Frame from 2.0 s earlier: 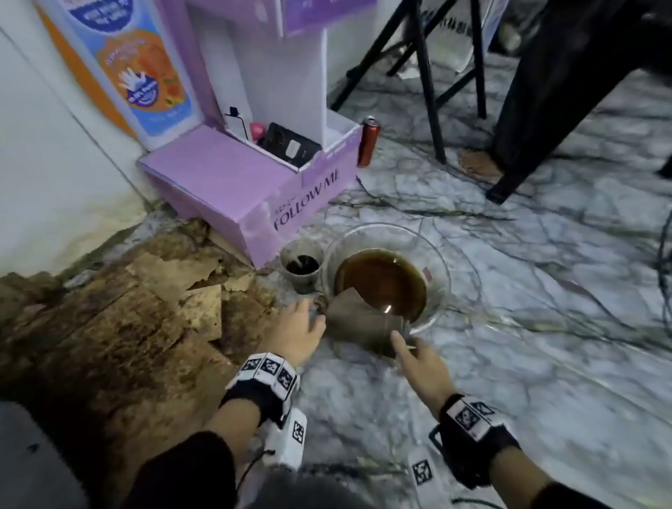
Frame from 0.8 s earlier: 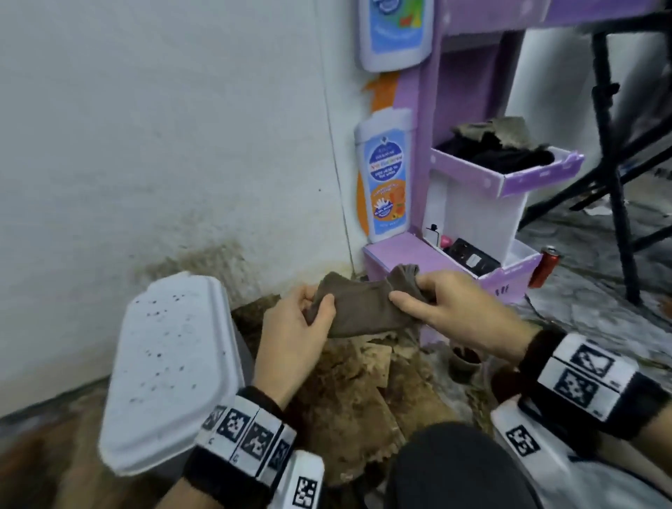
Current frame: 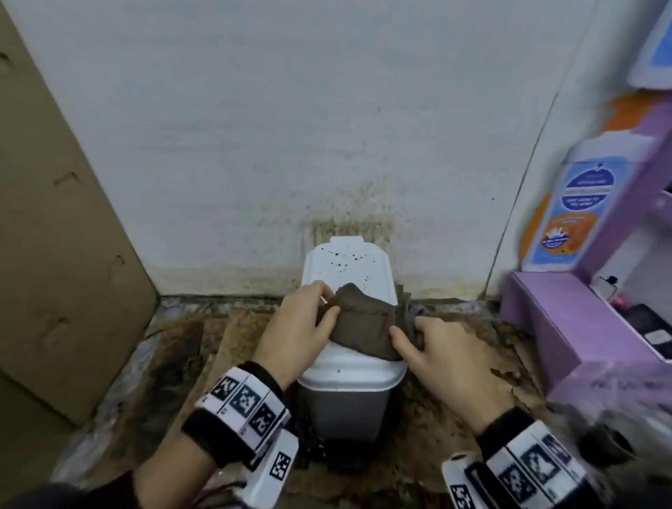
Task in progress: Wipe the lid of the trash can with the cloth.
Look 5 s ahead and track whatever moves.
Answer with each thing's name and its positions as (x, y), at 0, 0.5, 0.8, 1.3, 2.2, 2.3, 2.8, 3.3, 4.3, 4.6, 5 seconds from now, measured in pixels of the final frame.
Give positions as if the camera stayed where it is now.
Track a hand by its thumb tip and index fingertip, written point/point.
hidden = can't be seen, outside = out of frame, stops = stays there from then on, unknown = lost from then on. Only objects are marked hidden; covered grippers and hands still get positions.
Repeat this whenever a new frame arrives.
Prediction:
brown cloth: (366, 323) (359, 319) (355, 310) (363, 308) (368, 282) (369, 291) (367, 281) (373, 270) (376, 287) (379, 326) (377, 324)
left hand: (337, 305)/(334, 305) (333, 314)/(330, 305) (319, 310)/(306, 287) (335, 355)/(308, 299) (340, 364)/(302, 293) stops
right hand: (394, 324)/(422, 352) (368, 339)/(357, 295) (359, 339)/(344, 310) (355, 329)/(361, 291) (359, 285)/(366, 257) (360, 295)/(367, 265) (360, 286)/(367, 258) (360, 270)/(373, 245) (365, 283)/(377, 253) (376, 326)/(382, 289) (370, 320)/(378, 286)

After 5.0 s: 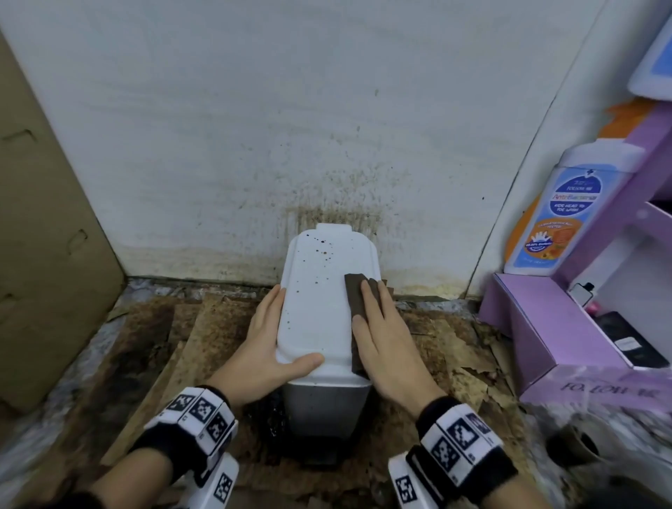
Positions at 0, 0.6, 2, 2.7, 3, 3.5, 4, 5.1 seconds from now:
brown cloth: (362, 318) (360, 260) (364, 281) (358, 301) (360, 274) (359, 270) (358, 259) (361, 299)
right hand: (356, 313)/(365, 278) (348, 253)/(355, 231) (350, 274)/(359, 247) (351, 306)/(358, 273) (344, 268)/(352, 245) (359, 273)/(355, 244) (354, 261)/(355, 236) (360, 298)/(372, 260)

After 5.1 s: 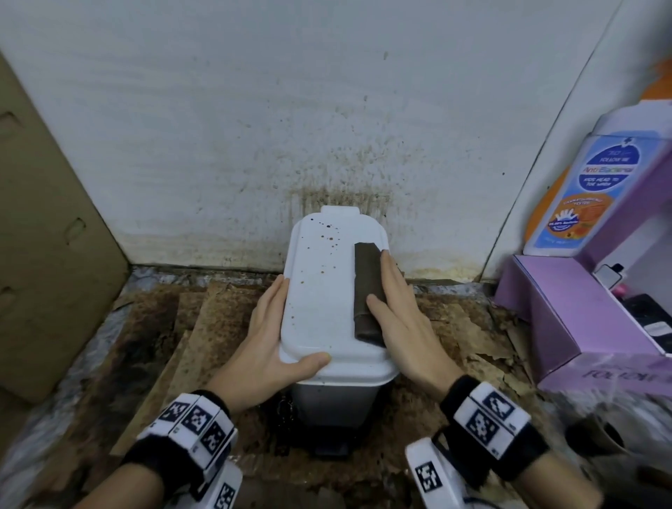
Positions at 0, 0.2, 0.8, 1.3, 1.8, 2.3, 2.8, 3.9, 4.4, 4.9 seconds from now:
brown cloth: (371, 291) (371, 318) (361, 309) (331, 309) (308, 320) (327, 309) (326, 297) (325, 279) (330, 240) (334, 228)
left hand: (327, 357)/(290, 273) (327, 359)/(290, 273) (318, 376)/(292, 275) (308, 380)/(279, 272) (324, 372)/(289, 269) (361, 315)/(326, 268) (349, 298)/(325, 257) (341, 279)/(335, 239) (353, 241)/(340, 214) (351, 228)/(344, 202)
right hand: (370, 290)/(382, 247) (374, 331)/(371, 287) (358, 315)/(360, 272) (294, 319)/(298, 271) (333, 308)/(330, 268) (385, 320)/(382, 281) (378, 321)/(378, 278) (375, 318)/(374, 276) (374, 307)/(370, 271) (375, 311)/(372, 271)

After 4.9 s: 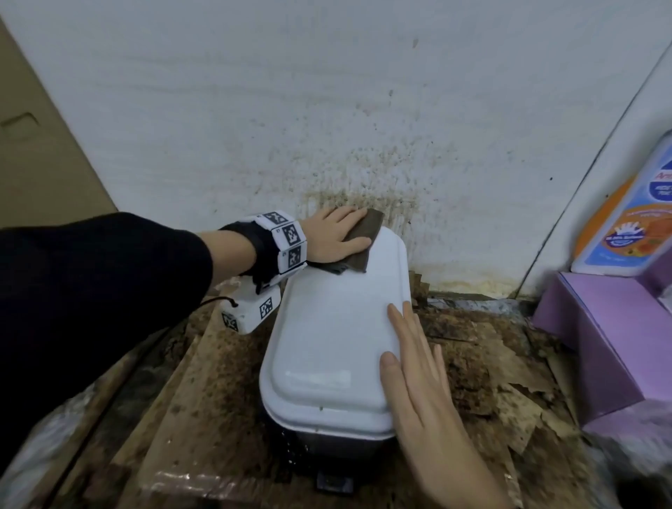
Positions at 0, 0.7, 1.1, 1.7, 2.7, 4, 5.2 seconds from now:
brown cloth: (348, 239) (319, 342) (316, 351) (314, 354) (308, 374) (331, 263) (387, 350)
left hand: (366, 241)/(361, 210) (346, 352)/(336, 298) (324, 411)/(337, 323) (330, 410)/(339, 323) (331, 431)/(335, 347) (350, 291)/(342, 236) (423, 354)/(424, 307)
right hand: (385, 351)/(384, 300) (390, 358)/(390, 310) (390, 358)/(391, 309) (390, 358)/(393, 310) (388, 359)/(394, 311) (384, 358)/(389, 307) (466, 332)/(438, 301)

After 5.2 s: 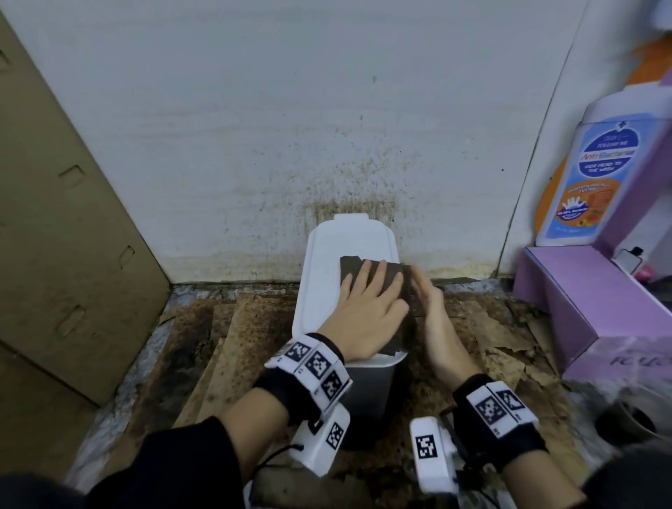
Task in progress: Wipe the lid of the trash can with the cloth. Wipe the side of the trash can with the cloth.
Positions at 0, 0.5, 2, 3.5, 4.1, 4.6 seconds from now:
brown cloth: (375, 302) (360, 299) (305, 309) (310, 333) (344, 356) (322, 341)
gray pedal trash can with white lid: (351, 319) (351, 319) (294, 312) stops
left hand: (399, 298)/(399, 270) (325, 299)/(327, 272) (269, 272)/(278, 258) (276, 284)/(266, 255) stops
right hand: (424, 275)/(408, 263) (344, 284)/(346, 259) (310, 299)/(314, 276) (309, 337)/(314, 308) (334, 353)/(342, 330) (323, 342)/(325, 315)

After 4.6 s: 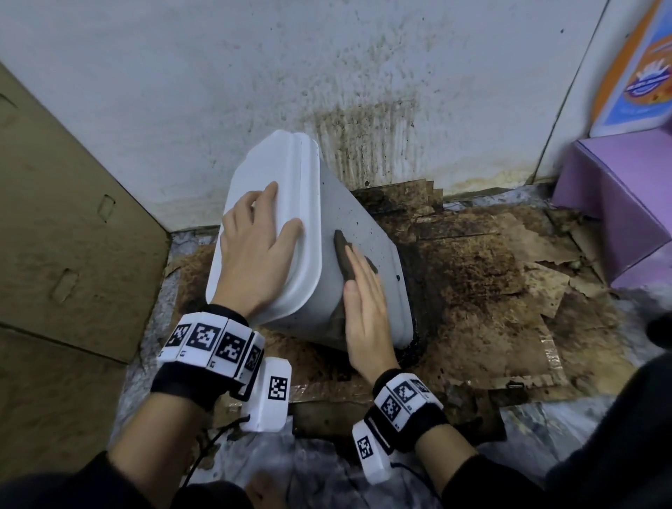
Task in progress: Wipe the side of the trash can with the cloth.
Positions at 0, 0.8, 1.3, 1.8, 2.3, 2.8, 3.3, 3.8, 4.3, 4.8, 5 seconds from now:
brown cloth: (352, 280) (340, 272) (338, 213) (380, 256) (333, 210) (387, 260) (326, 201) (372, 265) (368, 284) (363, 294) (330, 273)
left hand: (291, 217)/(273, 181) (286, 220)/(270, 183) (287, 218)/(274, 181) (276, 220)/(265, 184) (275, 220)/(265, 184) (277, 220)/(267, 186) (286, 218)/(274, 181) (282, 220)/(269, 185) (289, 219)/(274, 182) (282, 217)/(266, 182) (283, 216)/(267, 181)
right hand: (353, 282)/(351, 249) (343, 256)/(339, 226) (330, 193)/(334, 170) (377, 240)/(382, 228) (328, 197)/(331, 174) (381, 238)/(385, 227) (318, 186)/(321, 159) (366, 256)/(370, 233) (373, 278)/(369, 252) (368, 285)/(367, 259) (335, 272)/(329, 238)

